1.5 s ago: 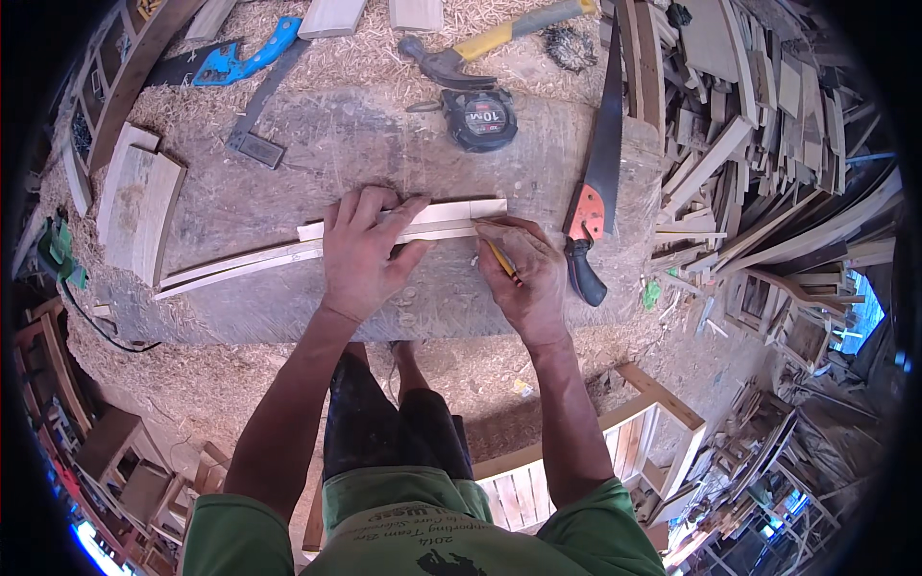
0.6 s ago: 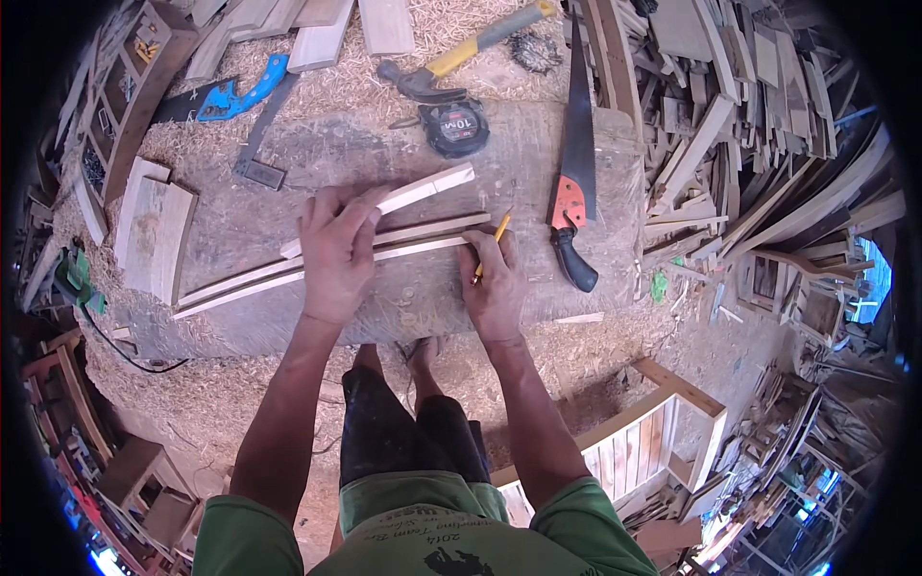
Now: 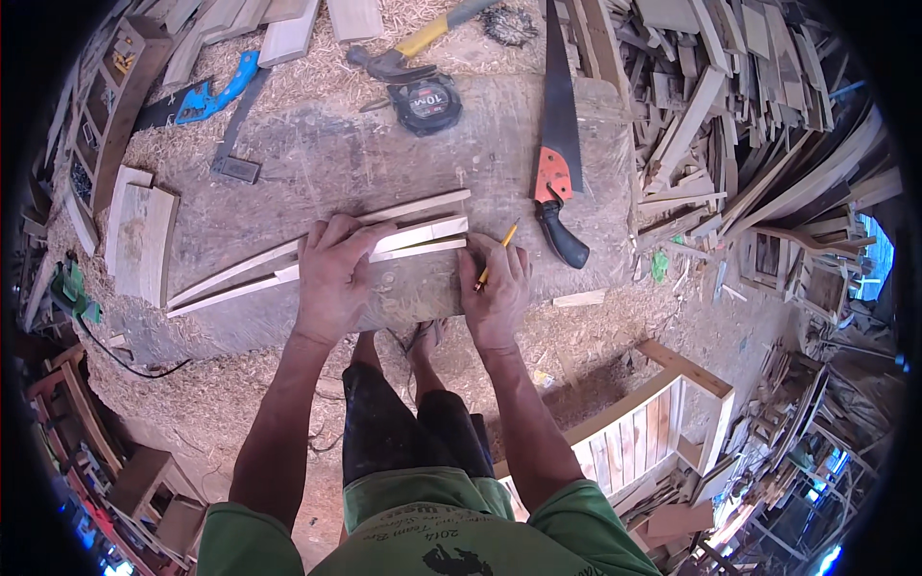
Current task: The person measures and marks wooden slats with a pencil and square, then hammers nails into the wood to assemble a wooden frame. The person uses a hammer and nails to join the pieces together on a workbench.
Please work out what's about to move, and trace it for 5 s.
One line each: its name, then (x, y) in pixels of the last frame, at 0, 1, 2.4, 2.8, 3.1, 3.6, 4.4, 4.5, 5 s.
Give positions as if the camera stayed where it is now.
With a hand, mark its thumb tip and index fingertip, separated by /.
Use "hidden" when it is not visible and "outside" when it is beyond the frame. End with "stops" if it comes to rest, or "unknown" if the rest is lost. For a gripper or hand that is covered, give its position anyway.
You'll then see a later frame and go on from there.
short wooden slat: (375, 243) (376, 253) (381, 239) (378, 241) (379, 241) (377, 240) (378, 241) (381, 238) (209, 161)
yellow pencil: (497, 253) (493, 258) (498, 260) (482, 280) (474, 272) (468, 275) (467, 278) (487, 278) (508, 341)
left hand: (361, 257)/(389, 229) (366, 272)/(391, 233) (402, 260)/(398, 225) (404, 259)/(400, 224) (406, 259)/(402, 224) (405, 259)/(401, 223) (403, 261)/(400, 224) (404, 260)/(402, 223) (212, 158)/(206, 148)
right hand: (462, 254)/(474, 236) (456, 257)/(468, 241) (463, 254)/(475, 238) (468, 267)/(467, 244) (463, 267)/(459, 248) (458, 274)/(456, 249) (456, 273)/(453, 248) (475, 275)/(474, 250) (532, 389)/(530, 377)

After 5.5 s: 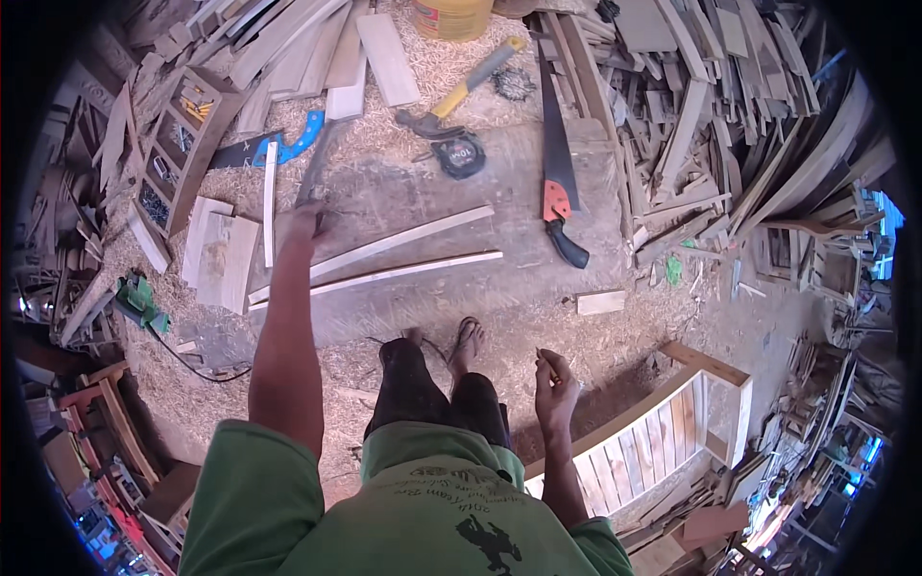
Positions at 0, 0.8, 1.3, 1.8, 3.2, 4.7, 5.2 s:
long wooden slat: (369, 249) (369, 249) (369, 249) (369, 249) (375, 252) (313, 265) (313, 265)
yellow pencil: (547, 367) (538, 331) (506, 291) hidden (513, 222) hidden hidden
metal try square: (311, 179) (471, 283) (472, 284) (473, 287) (464, 256) (362, 191) (369, 186)
left hand: (319, 204)/(320, 205) (451, 262)/(455, 238) (450, 262)/(457, 239) (450, 266)/(458, 240) (438, 231)/(441, 209) (335, 211)/(320, 192) (271, 258)/(239, 237)
right hand: (543, 361)/(543, 353) (533, 326)/(533, 326) (504, 299)/(505, 281) (500, 293)/(495, 283) (507, 249)/(506, 238) unknown

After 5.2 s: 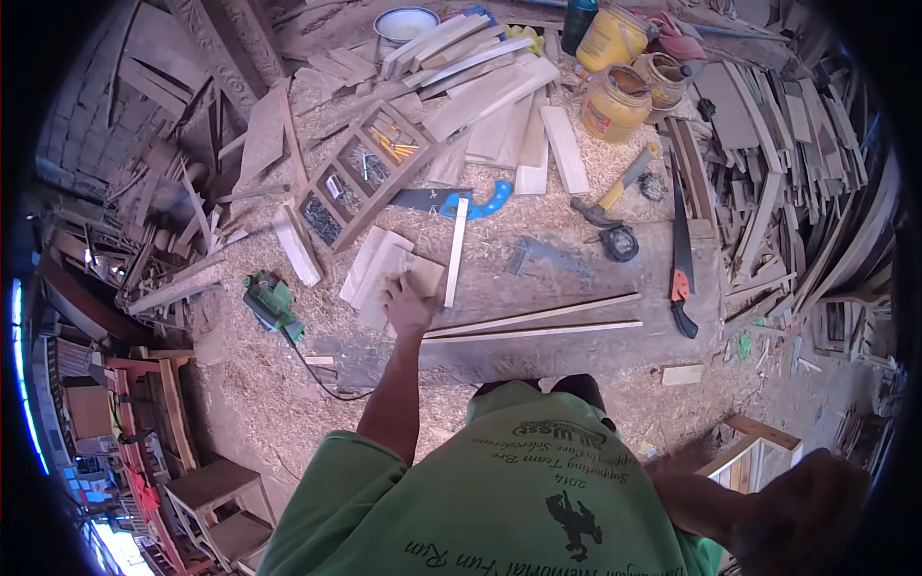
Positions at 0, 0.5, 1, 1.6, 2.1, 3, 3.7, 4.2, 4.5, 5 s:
long wooden slat: (536, 315) (536, 315) (550, 317) (600, 249) (569, 263) (547, 259) (549, 288) (544, 285) (539, 280) (529, 297)
flat wooden block: (418, 284) (477, 262) (703, 376) (676, 286) (642, 272) (635, 271) hidden hidden hidden hidden
yellow-handled claw hammer: (612, 194) (612, 194) (612, 194) (612, 194) (612, 194) (612, 194) (625, 199) (648, 127) (698, 232) (693, 266)
left hand: (442, 294)/(412, 267) (496, 294)/(466, 248) (605, 318)/(606, 298) (651, 265)/(666, 242) (621, 267)/(626, 248) (613, 264)/(614, 247) (616, 291)/(622, 271) (612, 286)/(618, 265) (611, 293)/(617, 264) (625, 301)/(633, 272)

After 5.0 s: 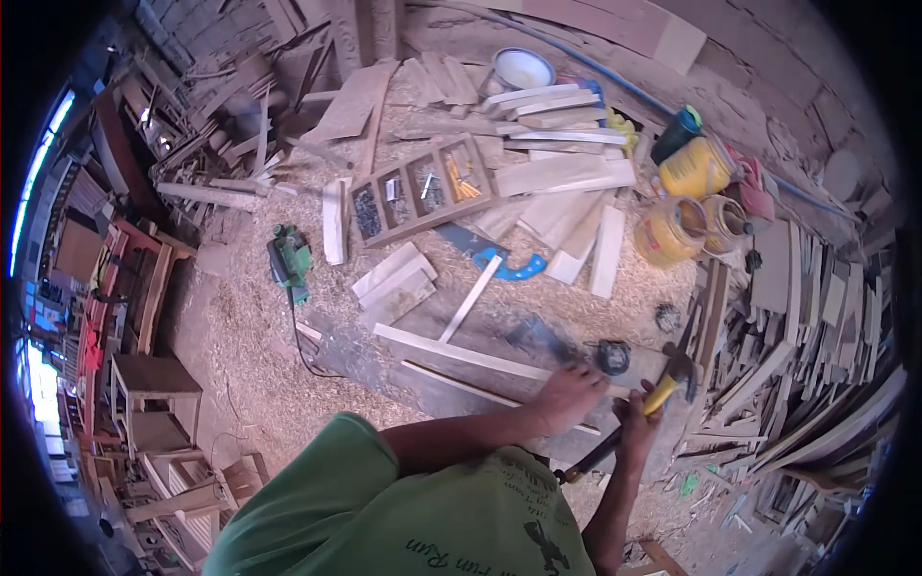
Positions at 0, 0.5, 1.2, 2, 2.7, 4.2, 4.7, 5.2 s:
long wooden slat: (504, 366) (499, 366) (499, 366) (499, 366) (499, 366) (523, 352) (511, 345) (510, 343)
yellow-handled claw hammer: (658, 396) (656, 404) (658, 419) (652, 423) (650, 422) (650, 410) (652, 446) (646, 447)
left hand: (586, 403)/(603, 381) (369, 228)/(362, 218) (375, 208)/(374, 205) (372, 214)/(371, 207) (351, 180)/(352, 177) (609, 391)/(615, 387) stops
right hand: (636, 392)/(643, 383) (641, 398)/(648, 390) (643, 411)/(651, 405) (643, 414)/(648, 407) (638, 410)/(644, 401) (629, 401)/(638, 390) (640, 454)/(654, 431) (635, 451)/(646, 436)

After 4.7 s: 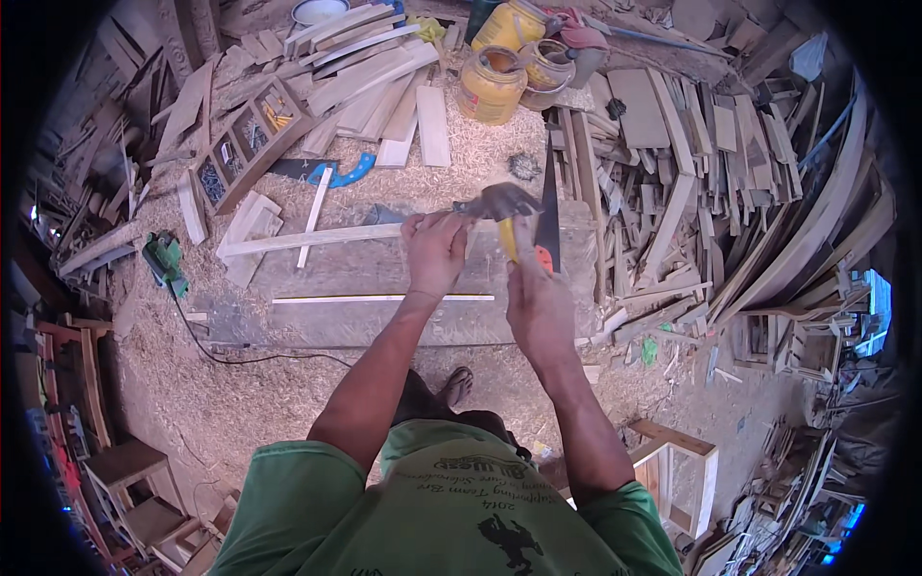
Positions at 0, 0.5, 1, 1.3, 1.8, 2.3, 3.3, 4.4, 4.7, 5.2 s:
long wooden slat: (354, 233) (354, 233) (361, 219) (360, 213) (358, 224) (363, 220) (363, 218) (363, 218) (357, 230) (362, 235)
yellow-handled claw hammer: (510, 243) (506, 250) (513, 219) (514, 211) (510, 209) (511, 212) (517, 214) (520, 218) (527, 240) (520, 256)
left hand: (464, 231)/(471, 222) (464, 230)/(467, 225) (453, 229)/(463, 212) (448, 217)/(456, 202) (448, 224)/(454, 209) (450, 225)/(453, 209) (450, 228)/(457, 208) (458, 227)/(461, 210) (456, 236)/(460, 220) (463, 245)/(469, 230)
right hand: (518, 275)/(520, 242) (512, 275)/(516, 253) (494, 217)/(500, 211) (495, 207)/(498, 202) (494, 207)/(496, 205) (495, 209)/(499, 207) (497, 213)/(501, 208) (502, 220)/(504, 218) (521, 254)/(530, 232) (521, 272)/(535, 232)

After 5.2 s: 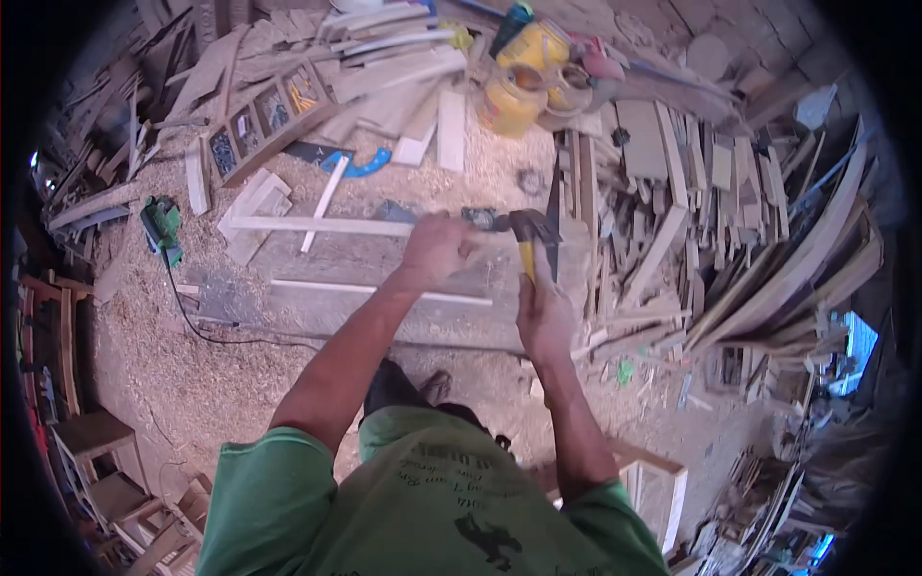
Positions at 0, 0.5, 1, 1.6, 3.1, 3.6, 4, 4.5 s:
yellow-handled claw hammer: (529, 262) (536, 242) (595, 256) (527, 248) (542, 314) (511, 274) (507, 262) (494, 244)
left hand: (469, 247)/(475, 234) (461, 237)/(467, 224) (462, 239)/(473, 199) (471, 244)/(476, 199) (196, 226)/(190, 219) (439, 237)/(445, 232) (454, 222)/(458, 220) (458, 229)/(461, 219)
right hand: (528, 277)/(544, 241) (534, 263)/(553, 226) (542, 267)/(573, 226) (520, 277)/(528, 246) (528, 333)/(542, 309) (504, 295)/(513, 278) (501, 285)/(514, 263) (493, 275)/(507, 228)

